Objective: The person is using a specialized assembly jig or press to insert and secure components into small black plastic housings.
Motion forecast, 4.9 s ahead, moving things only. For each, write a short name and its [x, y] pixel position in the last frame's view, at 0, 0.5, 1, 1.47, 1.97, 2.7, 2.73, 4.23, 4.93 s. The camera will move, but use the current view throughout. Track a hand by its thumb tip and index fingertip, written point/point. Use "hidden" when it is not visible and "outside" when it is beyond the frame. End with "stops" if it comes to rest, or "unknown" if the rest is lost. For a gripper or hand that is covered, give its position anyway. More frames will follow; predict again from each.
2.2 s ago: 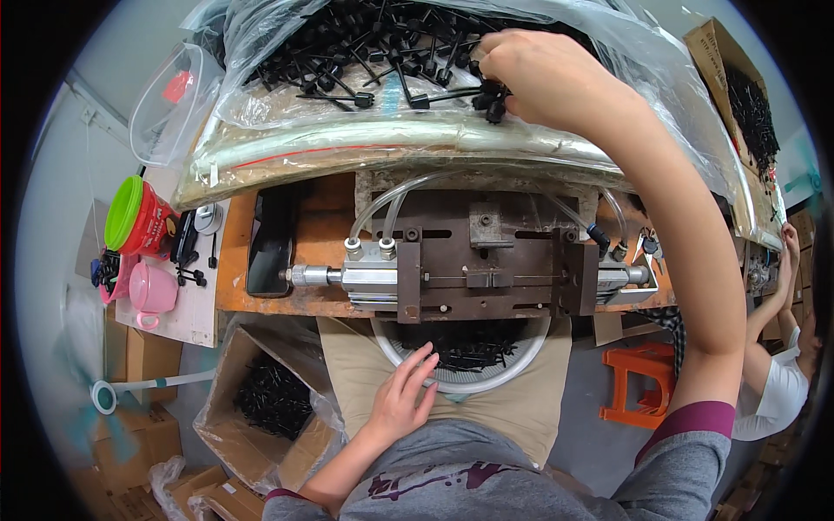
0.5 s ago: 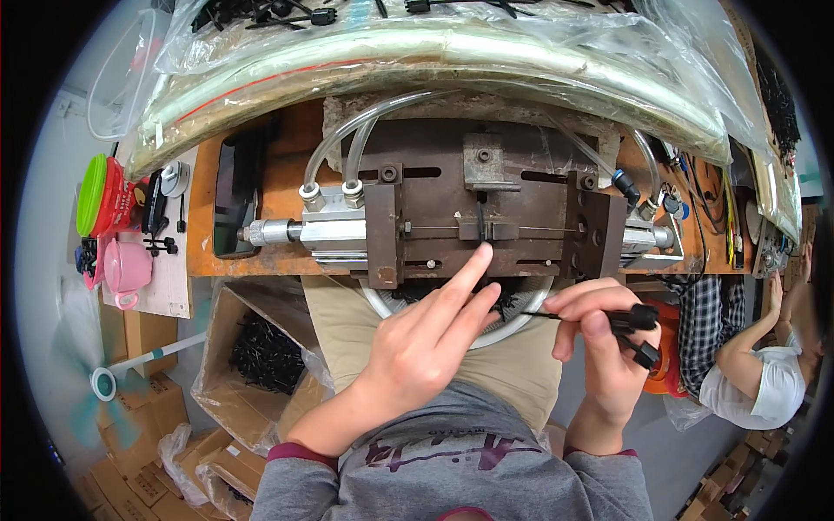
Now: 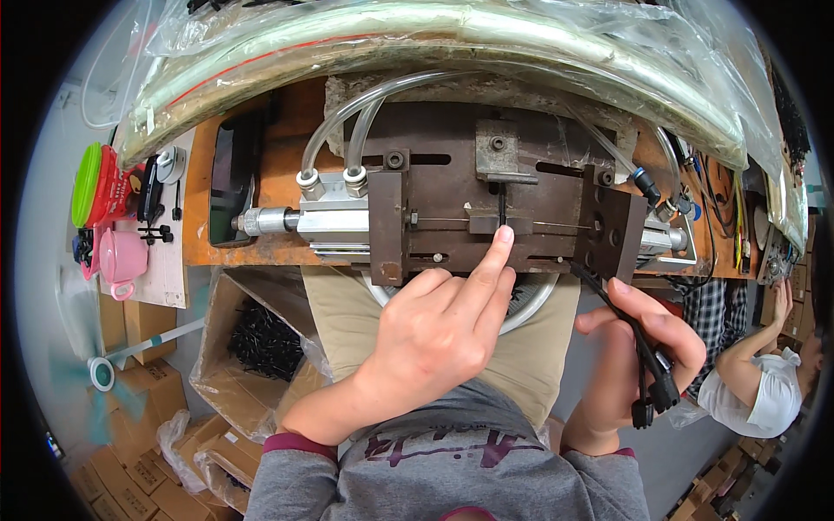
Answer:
bunch of black plastic stems: [648, 362] [596, 344] [588, 362] [587, 372] [576, 360] hidden hidden hidden hidden
black plastic stem with cap: [503, 211] [499, 229] hidden hidden hidden hidden hidden hidden hidden
black plastic stem with cap: hidden [573, 373] [493, 228] [502, 215] [504, 211] hidden hidden hidden hidden
black plastic stem with cap: hidden hidden hidden hidden [577, 328] [502, 216] [501, 214] hidden hidden
black plastic stem with cap: hidden hidden hidden hidden hidden [573, 363] [576, 365] [460, 305] [505, 349]
left hand: [488, 299]/[494, 273] [515, 344]/[523, 304] [481, 319]/[500, 286] [485, 305]/[499, 270] [493, 310]/[505, 275] [481, 307]/[496, 280] [481, 304]/[495, 278] [455, 373]/[446, 349] [486, 400]/[486, 375]
right hand: [609, 330]/[635, 312] [569, 321]/[594, 307] [572, 304]/[588, 285] [562, 318]/[596, 309] [543, 318]/[575, 317] [523, 406]/[612, 301] [528, 420]/[615, 302] [495, 300]/[503, 277] [541, 282]/[518, 286]

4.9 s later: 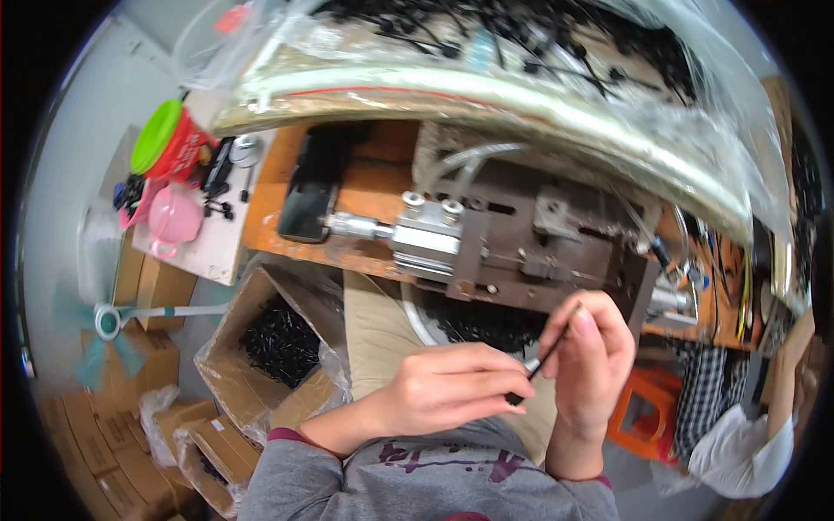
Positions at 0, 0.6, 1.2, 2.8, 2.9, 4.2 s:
black plastic stem with cap: [541, 365] [736, 320] [645, 326] [532, 363] [532, 363] [525, 368]
left hand: [515, 410]/[521, 386] [408, 359]/[399, 317] [175, 177]/[162, 166] [480, 413]/[496, 393] stops
right hand: [577, 314]/[559, 315] [744, 324]/[722, 318] [654, 334]/[657, 292] [568, 324]/[544, 329] [569, 323]/[545, 327] [553, 339]/[536, 336]

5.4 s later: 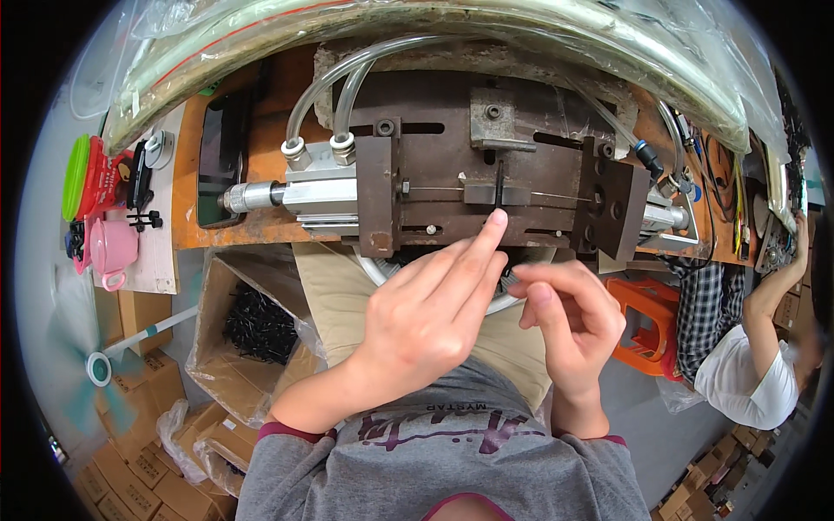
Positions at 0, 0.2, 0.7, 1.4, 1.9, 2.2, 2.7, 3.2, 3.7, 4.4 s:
bunch of black plastic stems: hidden hidden hidden hidden hidden outside outside outside hidden [576, 286]
left hand: [475, 284]/[489, 254] [478, 275]/[493, 244] [476, 274]/[491, 251] [499, 338]/[510, 311] [494, 358]/[522, 325] [491, 354]/[519, 322] [495, 358]/[521, 332] [491, 360]/[513, 335] [495, 362]/[518, 334] [481, 322]/[507, 290]
right hand: [523, 287]/[522, 270] [523, 296]/[523, 279] [544, 289]/[546, 273] outside outside outside outside outside unknown

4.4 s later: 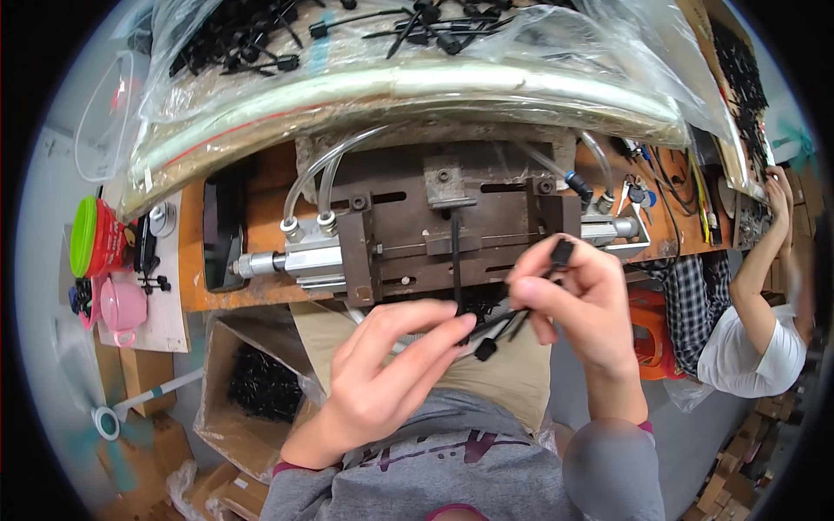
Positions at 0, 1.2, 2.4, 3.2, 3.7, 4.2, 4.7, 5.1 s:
bunch of black plastic stems: [524, 306] [552, 309] [589, 283] [590, 330] hidden hidden hidden hidden
black plastic stem with cap: hidden [445, 312] [460, 271] [457, 231] hidden hidden hidden hidden
black plastic stem with cap: hidden hidden hidden hidden [481, 289] [458, 231] hidden hidden
black plastic stem with cap: hidden hidden hidden hidden hidden [598, 303] [520, 288] [457, 230]
black plastic stem with cap: hidden hidden [452, 400] [489, 346] [464, 415] [490, 347] [482, 369] [391, 340]
left hand: [455, 351]/[467, 319] [454, 353]/[448, 330] [472, 353]/[463, 324] [466, 315]/[461, 289] [484, 363]/[481, 332] [458, 312]/[456, 290] [464, 334]/[460, 309] [455, 413]/[435, 338]
right hand: [514, 289]/[514, 280] [560, 303]/[567, 293] [599, 284]/[593, 261] [562, 304]/[579, 295] [524, 302]/[536, 277] [585, 319]/[621, 265] [510, 318]/[514, 294] [476, 312]/[470, 289]

